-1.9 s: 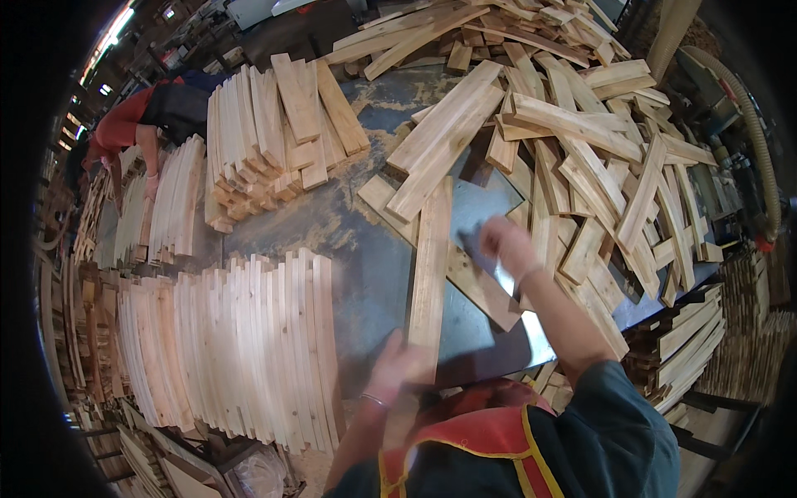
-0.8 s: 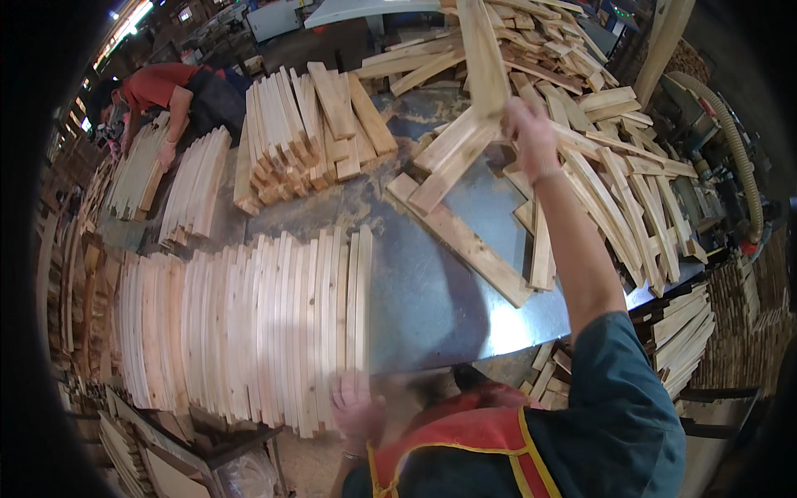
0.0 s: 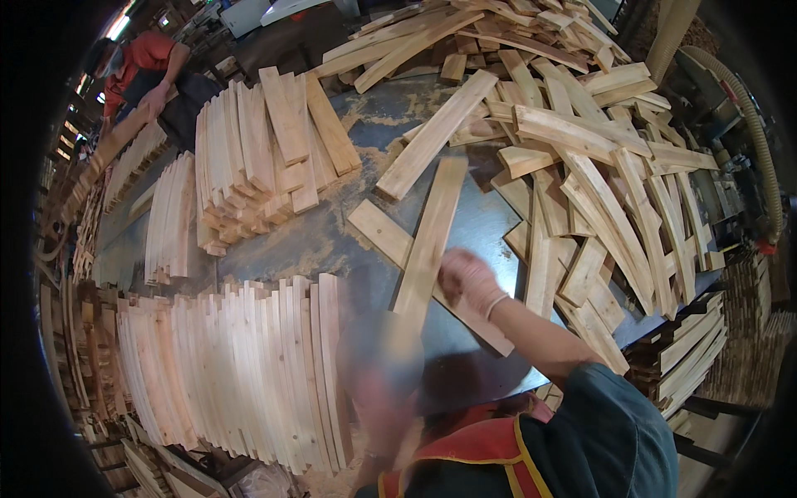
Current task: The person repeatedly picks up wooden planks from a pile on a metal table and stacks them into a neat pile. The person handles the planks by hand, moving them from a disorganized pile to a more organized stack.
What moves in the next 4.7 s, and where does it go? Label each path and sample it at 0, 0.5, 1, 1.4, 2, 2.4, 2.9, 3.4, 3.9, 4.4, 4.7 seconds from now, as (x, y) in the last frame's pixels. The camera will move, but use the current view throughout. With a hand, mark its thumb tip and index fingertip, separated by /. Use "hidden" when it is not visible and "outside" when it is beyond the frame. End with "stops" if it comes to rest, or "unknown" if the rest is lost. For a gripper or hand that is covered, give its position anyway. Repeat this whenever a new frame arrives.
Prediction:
knotty tan wooden plank: (433, 279) (433, 279) (433, 279) (433, 279) (433, 279) (433, 279) (433, 279) (361, 323) (400, 355) (383, 360) hidden
light tan wooden plank: (427, 255) (421, 265) (389, 332) (332, 365) (341, 388) hidden hidden hidden hidden hidden hidden
wide yellowish wooden plank: (536, 158) (526, 177) (429, 344) outside (513, 160) (513, 160) (417, 282) (364, 349) hidden hidden hidden
pale wooden plank: hidden (461, 117) (461, 117) (461, 117) (390, 207) (374, 336) (352, 347) (350, 354) hidden hidden hidden
bundle of pale planks: hidden hidden hidden hidden hidden hidden (298, 399) (298, 399) (298, 399) (325, 398) (344, 391)
left hand: (414, 394)/(382, 366) (428, 375)/(405, 335) (392, 423)/(387, 411) (361, 429)/(334, 410) (426, 406)/(403, 377) (400, 392)/(386, 372) (359, 412)/(337, 397) (375, 421)/(347, 402) (369, 411)/(344, 390) (301, 453)/(308, 444) (353, 460)/(349, 450)
right hand: (444, 264)/(444, 267) (523, 185)/(508, 192) (426, 445)/(416, 429) (543, 80)/(542, 78) (408, 258)/(430, 223) (411, 393)/(399, 378) (394, 299)/(398, 288) (380, 360)/(374, 325) (444, 409)/(433, 367) (396, 352)/(405, 325) (401, 341)/(409, 311)

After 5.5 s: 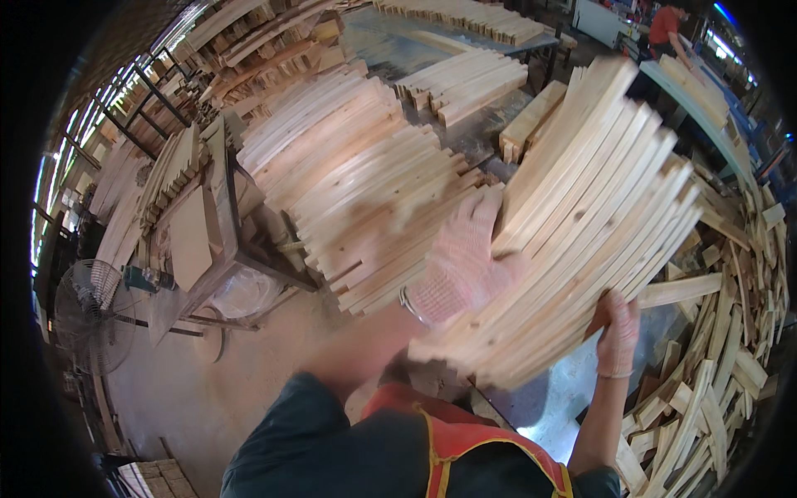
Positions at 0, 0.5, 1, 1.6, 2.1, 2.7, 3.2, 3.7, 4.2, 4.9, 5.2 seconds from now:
tan wooden plank: (631, 254) (631, 254) (631, 254) (622, 255) (557, 288) (483, 277) (470, 261) hidden hidden hidden hidden
bundle of pale planks: (567, 237) (403, 212) (385, 213) (392, 199) (392, 199) (392, 199) (392, 199) hidden hidden hidden hidden
knotty wooden plank: hidden hidden hidden (648, 330) (648, 330) (601, 320) (487, 286) (461, 266) hidden hidden hidden
grainy yellow wooden plank: hidden hidden hidden hidden hidden hidden (558, 363) (561, 364) (545, 344) (455, 284) (455, 284)
cracked wooden plank: hidden hidden hidden (622, 452) (622, 452) (622, 452) (622, 452) (622, 452) (584, 430) (458, 317) (370, 217)
left hand: (520, 255)/(489, 188) (354, 187)/(351, 162) (337, 200)/(348, 197) (420, 308)/(440, 276) (483, 332)/(496, 285) (446, 327)/(460, 309) (419, 315)/(425, 283) (482, 347)/(509, 318) (485, 374)/(496, 364) (423, 313)/(448, 293) (340, 227)/(350, 202)
right hand: (619, 292)/(614, 276) (446, 263)/(467, 241) (400, 232)/(421, 235) (536, 244)/(556, 235) (537, 287)/(543, 277) (599, 348)/(613, 312) (451, 307)/(458, 305) (584, 433)/(578, 435) (560, 420)/(555, 413) (474, 354)/(476, 337) (496, 338)/(517, 313)

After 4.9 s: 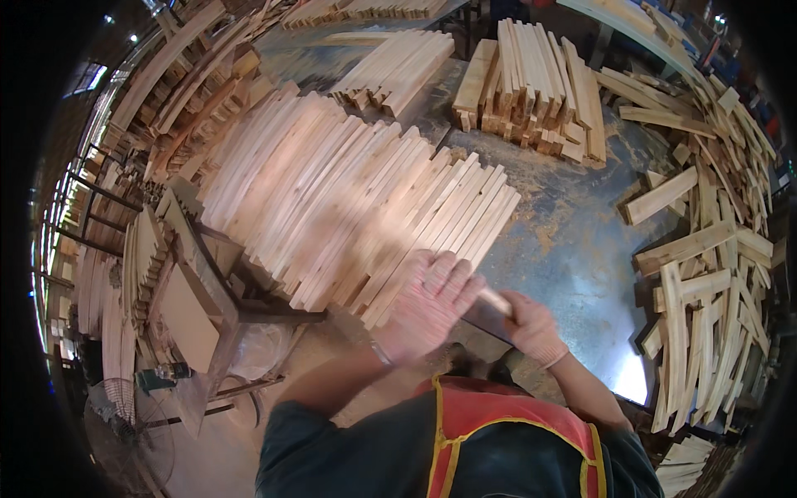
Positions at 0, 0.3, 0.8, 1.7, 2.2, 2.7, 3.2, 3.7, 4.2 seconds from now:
cracked wooden plank: (479, 291) (357, 231) (339, 228) (313, 224) stops
dark-streaked wooden plank: (705, 326) (705, 326) (653, 323) (527, 281) (508, 257) hidden hidden hidden hidden
tan wooden plank: hidden (694, 238) (694, 238) (571, 294) (496, 259) (480, 266) (480, 266) (480, 266) hidden
long knotty wooden plank: (666, 220) (666, 220) (666, 220) (666, 220) (666, 220) (666, 220) (672, 258) (573, 295) (528, 285)
pair of pale planks: hidden hidden hidden hidden (700, 362) (691, 345) (684, 367) (569, 301) (510, 282)
yellowish wooden plank: hidden hidden hidden hidden hidden hidden hidden (690, 347) (672, 251)
left hand: (448, 301)/(463, 273) (332, 252)/(331, 225) (493, 300)/(505, 268) (492, 318)/(485, 301) (465, 315)/(462, 273) (593, 294)/(608, 258) (628, 295)/(622, 286) (517, 376)/(513, 345) (494, 352)/(497, 308)
right hand: (507, 319)/(502, 303) (522, 297)/(533, 266) (646, 347)/(661, 331) (555, 294)/(556, 292) (580, 296)/(580, 290) (680, 377)/(698, 359) (674, 382)/(676, 371) (549, 310)/(550, 313) (649, 292)/(664, 286)

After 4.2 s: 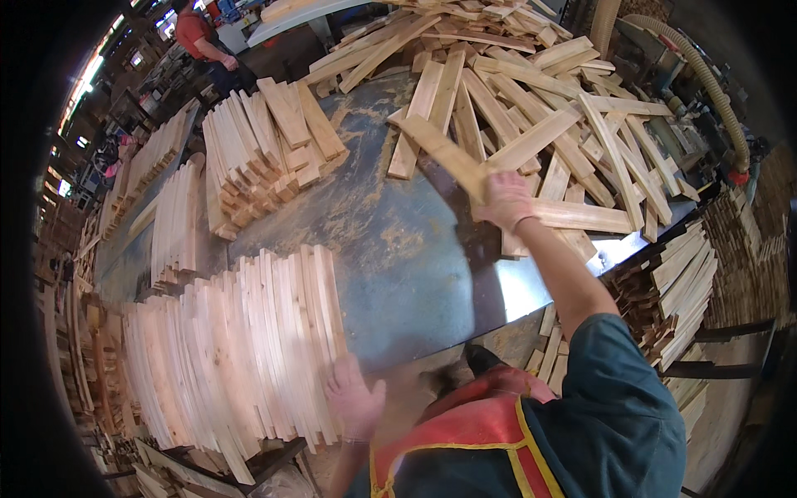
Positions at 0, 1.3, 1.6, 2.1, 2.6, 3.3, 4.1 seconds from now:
yellowish wooden plank: (455, 162) (382, 285) (384, 294) (321, 324) (331, 314) hidden hidden
tan wooden plank: hidden (418, 273) (414, 285) (336, 311) (348, 309) hidden hidden
pale wooden plank: (573, 217) (573, 217) (573, 217) (573, 217) (551, 223) (356, 295) (353, 314)
long pale wooden plank: hidden hidden hidden hidden (473, 133) (421, 191) (428, 155)
left hand: (381, 386)/(347, 357) (423, 352)/(392, 333) (408, 367)/(392, 361) (385, 395)/(356, 373) (466, 325)/(442, 293) (369, 352)/(344, 331) (399, 336)/(368, 307)
right hand: (466, 215)/(477, 195) (413, 270)/(419, 269) (410, 284)/(414, 285) (351, 341)/(352, 325) (537, 248)/(520, 214) (460, 228)/(453, 206) (471, 198)/(483, 169)

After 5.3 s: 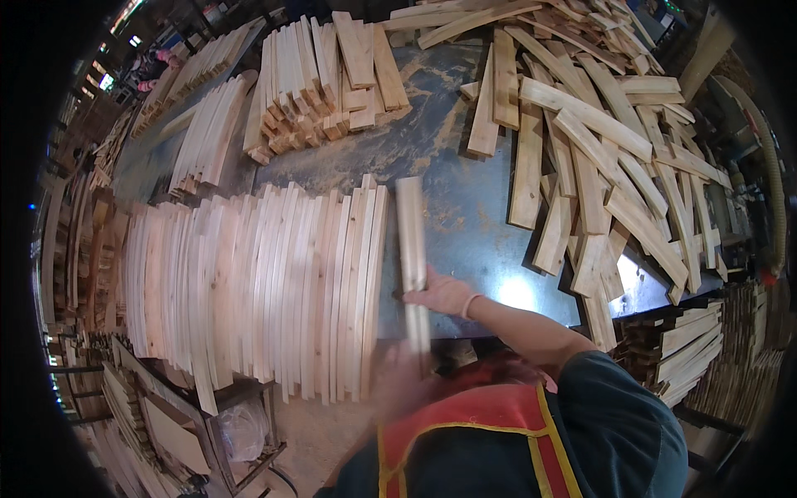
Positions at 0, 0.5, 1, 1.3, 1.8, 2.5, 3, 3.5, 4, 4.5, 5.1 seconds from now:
pinkish pale wooden plank: (484, 106) (484, 106) (484, 106) (484, 106) (450, 157) (437, 230) (455, 240) (405, 268) (388, 310) hidden hidden
light tan wooden plank: (413, 268) (384, 284) (384, 284) (384, 284) hidden hidden hidden hidden hidden hidden hidden
yellow plank with dark knot: (528, 162) (530, 164) (482, 197) (481, 205) (417, 261) (271, 336) (200, 344) stops
golden wooden plank: (506, 81) (506, 81) (506, 81) (491, 72) (479, 234) hidden hidden hidden hidden hidden hidden
pale wooden plank: hidden hidden hidden hidden hidden hidden (599, 157) (544, 156) (553, 134) (417, 315) (419, 312)
wide golden wooden plank: hidden hidden hidden hidden hidden hidden hidden hidden hidden (363, 307) (364, 326)
left hand: (438, 375)/(413, 339) (450, 340)/(432, 305) (476, 285)/(444, 244) (464, 288)/(433, 252) (422, 356)/(405, 338) (268, 348)/(259, 326) (270, 336)/(241, 313) (404, 338)/(391, 310) (362, 338)/(363, 342) (316, 394)/(319, 389) (335, 394)/(339, 394)
right hand: (402, 301)/(423, 274) (510, 186)/(526, 159) (485, 128)/(508, 121) (471, 102)/(477, 107) (491, 240)/(506, 202) (385, 294)/(359, 262) (452, 293)/(464, 260) (557, 186)/(564, 151) (566, 137)/(554, 106) (429, 258)/(425, 257) (434, 246)/(438, 214)

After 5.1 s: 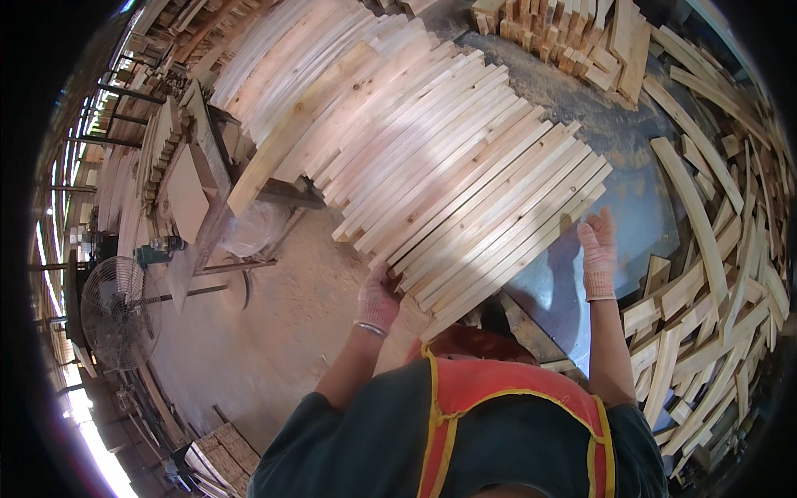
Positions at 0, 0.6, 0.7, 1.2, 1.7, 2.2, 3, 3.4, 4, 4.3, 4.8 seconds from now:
yellow plank with dark knot: (296, 124) (293, 128) (316, 110) (324, 109) (288, 93) (266, 115) stops
wide golden wooden plank: (461, 230) (428, 79) (468, 46) (369, 120) (300, 93) (276, 117) stops
bundle of pale planks: (498, 230) (498, 230) (498, 230) (498, 230) (498, 230) (490, 215) (521, 224) (666, 138) (522, 214) (514, 216) (494, 194)
left hand: (385, 263)/(387, 266) (282, 163)/(263, 134) (288, 150)/(274, 127) (300, 137)/(289, 123) (291, 116)/(282, 81) (320, 224)/(324, 226) (509, 204)/(474, 178) (584, 150)/(532, 64) (434, 202)/(455, 183) (394, 210)/(393, 179) (346, 207)/(356, 211)
right hand: (579, 227)/(599, 207) (475, 121)/(475, 99) (460, 75)/(467, 66) (360, 98)/(372, 102) (457, 168)/(480, 142) (490, 245)/(526, 252) (558, 224)/(577, 224) (675, 229)/(705, 205) (524, 293)/(539, 276) (528, 290)/(539, 270) (511, 258)/(525, 246)

